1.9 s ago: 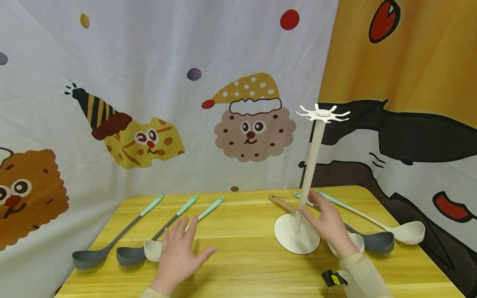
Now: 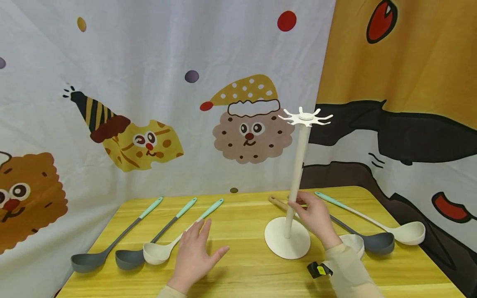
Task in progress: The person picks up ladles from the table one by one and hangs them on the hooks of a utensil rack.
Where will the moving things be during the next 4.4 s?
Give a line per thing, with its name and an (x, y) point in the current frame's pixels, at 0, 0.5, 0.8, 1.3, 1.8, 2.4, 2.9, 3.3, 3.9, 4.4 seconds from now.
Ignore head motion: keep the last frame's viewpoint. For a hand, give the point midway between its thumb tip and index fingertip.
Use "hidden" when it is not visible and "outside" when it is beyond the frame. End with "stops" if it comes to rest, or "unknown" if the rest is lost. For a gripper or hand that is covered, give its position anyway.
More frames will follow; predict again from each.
white utensil rack with hooks: (296, 180) (269, 182) (257, 183) (250, 185) stops
right hand: (291, 201) (266, 204) (253, 205) (249, 208) stops

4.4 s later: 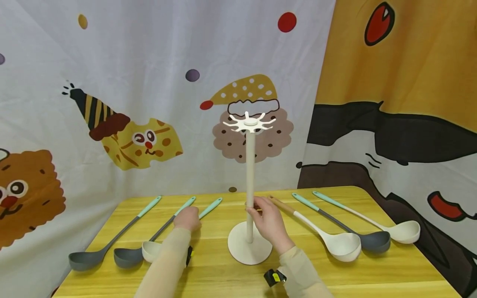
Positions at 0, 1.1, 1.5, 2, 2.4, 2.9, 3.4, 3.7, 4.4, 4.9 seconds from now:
white ladle with mint handle: (184, 230) (195, 211) (202, 200) (207, 186) (212, 178) (217, 171) (222, 169) (223, 168) (228, 169) (231, 170)
left hand: (198, 222) (204, 207) (210, 195) (213, 180) (216, 173) (221, 168) (226, 165) (228, 165) (232, 167) (236, 168)

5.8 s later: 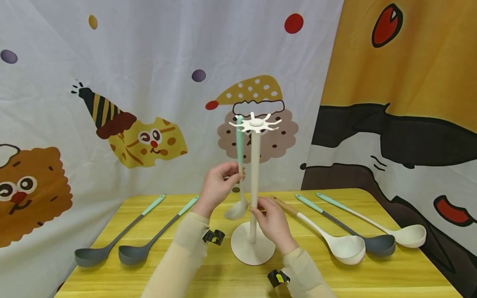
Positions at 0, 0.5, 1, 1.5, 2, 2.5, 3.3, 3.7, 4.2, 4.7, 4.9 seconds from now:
left hand: (244, 172) (246, 173) (241, 174) (235, 177) (227, 180) (218, 187) (204, 194) (197, 198) (192, 204) (188, 209) (187, 212)

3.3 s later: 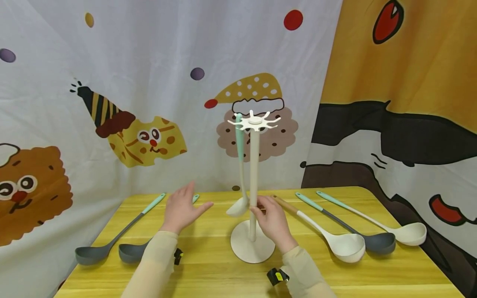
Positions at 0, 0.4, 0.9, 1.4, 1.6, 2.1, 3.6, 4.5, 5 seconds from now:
gray ladle with mint handle: (162, 229) (162, 229) (162, 229) (162, 229) (162, 229) (162, 229) (164, 228) (170, 222) (176, 214)
left hand: (203, 193) (197, 197) (191, 203) (188, 208) (187, 210) (181, 217) (170, 224) (175, 217) (182, 212)

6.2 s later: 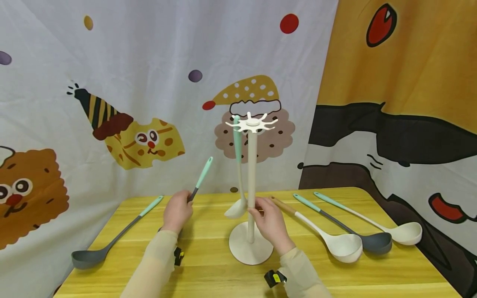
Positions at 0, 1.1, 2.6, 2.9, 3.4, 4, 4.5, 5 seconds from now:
gray ladle with mint handle: (188, 202) (200, 187) (209, 178) (211, 178) (213, 178) (222, 182) (228, 183) (231, 182)
left hand: (193, 201) (203, 185) (214, 177) (216, 178) (217, 178) (226, 184) (233, 187) (235, 188)

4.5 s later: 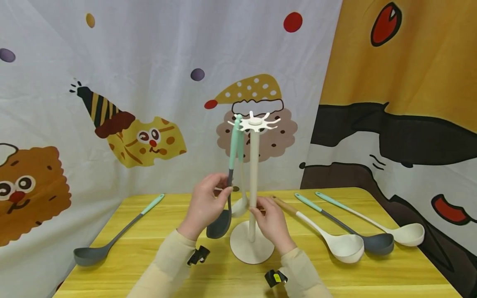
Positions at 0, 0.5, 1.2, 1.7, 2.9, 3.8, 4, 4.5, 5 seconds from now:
left hand: (234, 187) (237, 187) (237, 192) (232, 196) (213, 206) (197, 204) (192, 204) unknown

